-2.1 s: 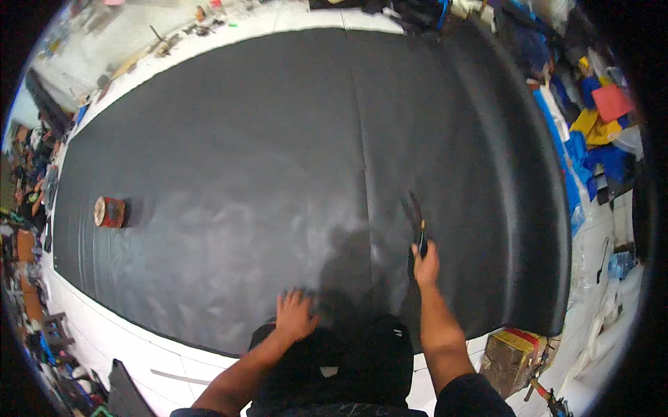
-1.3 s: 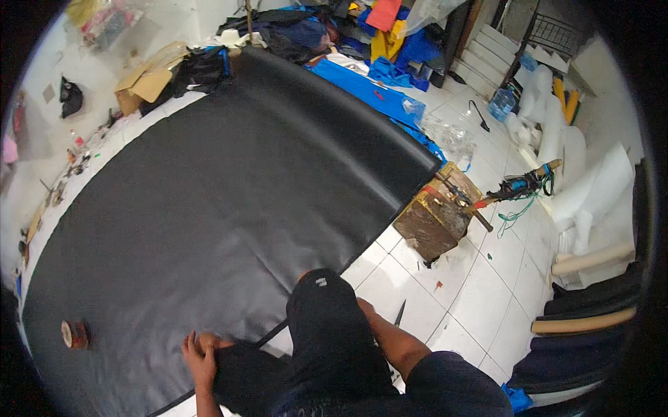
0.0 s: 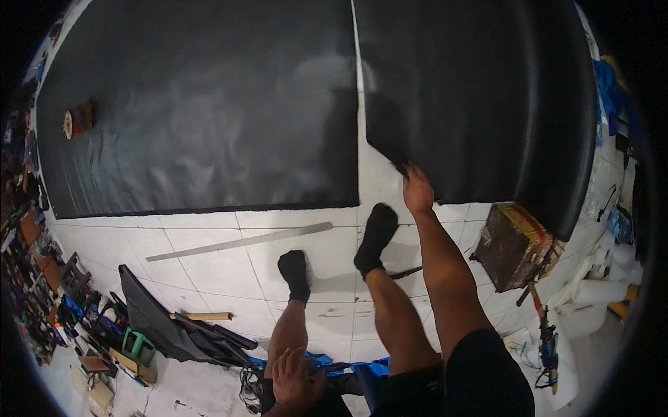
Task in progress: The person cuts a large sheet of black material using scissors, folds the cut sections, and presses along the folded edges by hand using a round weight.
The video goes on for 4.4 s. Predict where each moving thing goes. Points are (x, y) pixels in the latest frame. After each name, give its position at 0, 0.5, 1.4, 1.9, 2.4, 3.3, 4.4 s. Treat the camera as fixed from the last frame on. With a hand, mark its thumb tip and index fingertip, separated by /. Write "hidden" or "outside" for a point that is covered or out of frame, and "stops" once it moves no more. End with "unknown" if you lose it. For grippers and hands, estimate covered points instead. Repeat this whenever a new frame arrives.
black sheet on a roll: (454, 94) (562, 18) hidden hidden hidden hidden (75, 87)
left hand: (318, 374)/(308, 359) (578, 234)/(543, 154) unknown
right hand: (400, 178)/(408, 162) (559, 234)/(535, 212) unknown

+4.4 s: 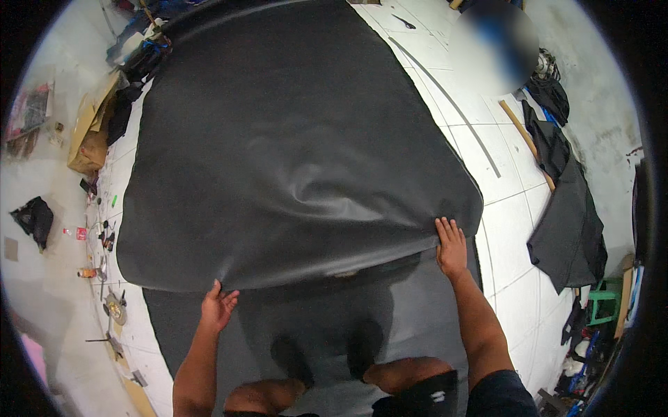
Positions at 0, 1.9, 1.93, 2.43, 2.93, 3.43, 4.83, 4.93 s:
black sheet on a roll: (292, 146) (312, 173) (314, 173) (315, 172) (325, 169) (331, 175) (327, 172) (323, 176)
left hand: (213, 281)/(224, 286) (230, 267)/(234, 270) (229, 267)/(233, 270) (207, 274)/(211, 275) (208, 280)/(212, 282) (214, 287)/(217, 292) (212, 291)/(216, 294) (212, 294)/(214, 296)
right hand: (440, 245)/(438, 220) (333, 317)/(332, 305) (334, 304)/(335, 294) (435, 222)/(432, 228) (436, 233)/(441, 240) (444, 240)/(447, 245) (450, 232)/(468, 232) (449, 232)/(467, 232)

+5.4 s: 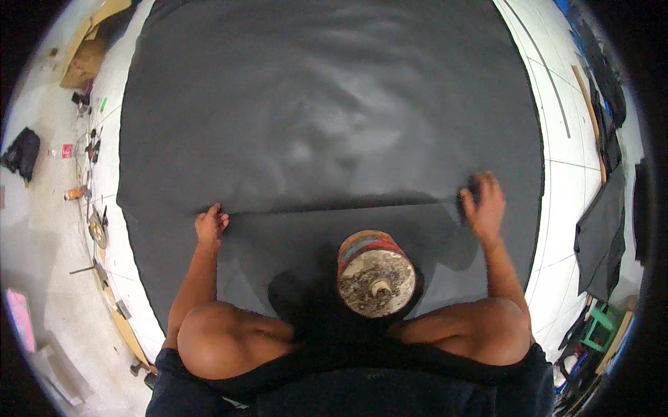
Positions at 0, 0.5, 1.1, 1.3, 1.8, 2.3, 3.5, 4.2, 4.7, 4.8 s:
round red can weight: (375, 274) (375, 274) (375, 274) (375, 274) (375, 274) (375, 274) (388, 178) (386, 170) stops
black sheet on a roll: (329, 99) (277, 101) (236, 89) (225, 96) (240, 95) (281, 100) (306, 19) stops
left hand: (216, 204)/(216, 210) (221, 201)/(222, 208) (178, 203)/(179, 209) (156, 204)/(142, 209) (162, 205)/(150, 210) (266, 206)/(255, 184) (263, 220)/(248, 190) (300, 400)/(300, 367) (623, 300)/(599, 258) unknown
right hand: (468, 192)/(483, 175) (431, 202)/(440, 179) (438, 200)/(450, 171) (440, 203)/(452, 174) (445, 206)/(456, 178) (430, 188)/(442, 164) (386, 187)/(402, 177) (501, 398)/(511, 355) unknown

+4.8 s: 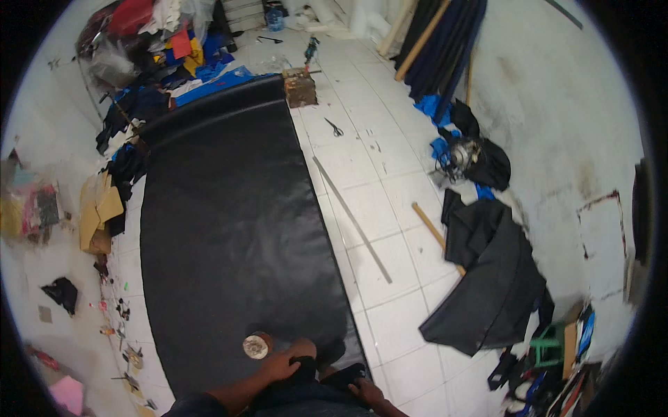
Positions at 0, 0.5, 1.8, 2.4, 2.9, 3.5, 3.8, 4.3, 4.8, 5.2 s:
black-handled scissors: (335, 128) (335, 128) (335, 128) (338, 129) (329, 125) (320, 147) (320, 146) (316, 150) stops
black sheet on a roll: (230, 224) (230, 224) (230, 224) (276, 172) (271, 167) (277, 151) (277, 151) (278, 157) (272, 166) (268, 174)
left hand: (298, 363)/(295, 353) (358, 243)/(355, 243) (388, 128)/(388, 134) (310, 192)/(316, 197) (310, 187)/(312, 187) (303, 155)/(295, 160) (306, 157)/(295, 161) (307, 158)/(302, 157) stops
right hand: (348, 386)/(355, 381) (412, 292)/(412, 289) (390, 101)/(394, 107) (339, 135)/(343, 133) (346, 141)/(348, 140) (330, 142)/(332, 142) (330, 146)/(333, 146) (324, 149)/(328, 148) stops

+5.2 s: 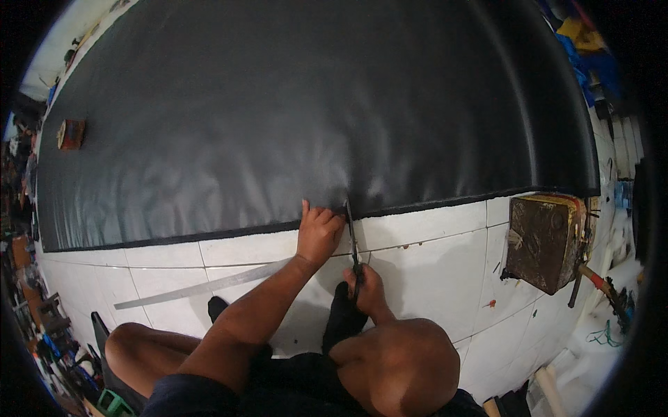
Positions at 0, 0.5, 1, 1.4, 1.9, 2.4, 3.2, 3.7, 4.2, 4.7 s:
black-handled scissors: (354, 248) (351, 227) (350, 193) (344, 169) (342, 128) (338, 86) (328, 41) (324, 24) (323, 18) (323, 17)
black sheet on a roll: (297, 104) (295, 76) stops
left hand: (343, 224)/(344, 218) (340, 243)/(345, 217) (336, 248)/(340, 226) (333, 249)/(340, 225) (334, 254)/(342, 227) (336, 259)/(343, 230) (338, 262)/(346, 232) (339, 259)/(344, 229) (336, 86)/(312, 63) (332, 86)/(308, 61)
right hand: (349, 270)/(354, 280) (346, 251)/(353, 264) (342, 218)/(346, 229) (337, 189)/(343, 209) (333, 149)/(342, 170) (327, 103)/(338, 125) (321, 53)/(329, 75) (316, 32)/(324, 51) (317, 30)/(325, 46) (319, 35)/(326, 52)

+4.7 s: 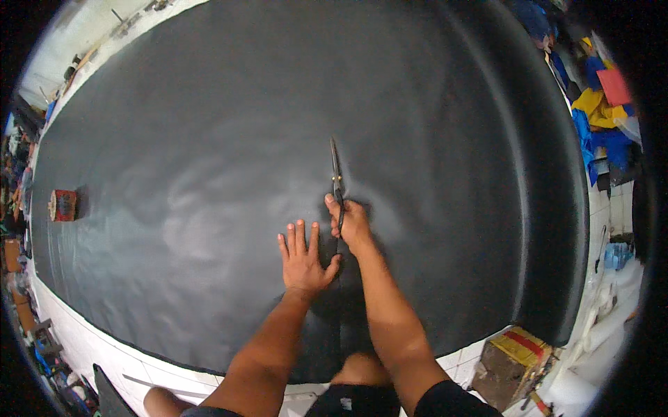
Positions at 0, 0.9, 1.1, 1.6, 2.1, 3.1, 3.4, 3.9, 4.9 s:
black-handled scissors: (337, 181) (336, 126) (330, 90) (327, 59) (326, 61) (318, 22) (320, 5) outside (423, 204)
left hand: (337, 258)/(314, 224) (339, 274)/(317, 245) (341, 275)/(318, 246) (341, 275)/(319, 248) (302, 76)/(287, 65) (306, 97)/(290, 83) (308, 100)/(293, 85) (308, 104)/(291, 89) (313, 93)/(292, 77)
right hand: (329, 195)/(335, 215) (324, 137)/(332, 160) (320, 100)/(328, 121) (316, 64)/(321, 87) (314, 68)/(321, 86) (311, 25)/(317, 40) (312, 6)/(316, 21) outside/(311, 2) (405, 213)/(431, 207)

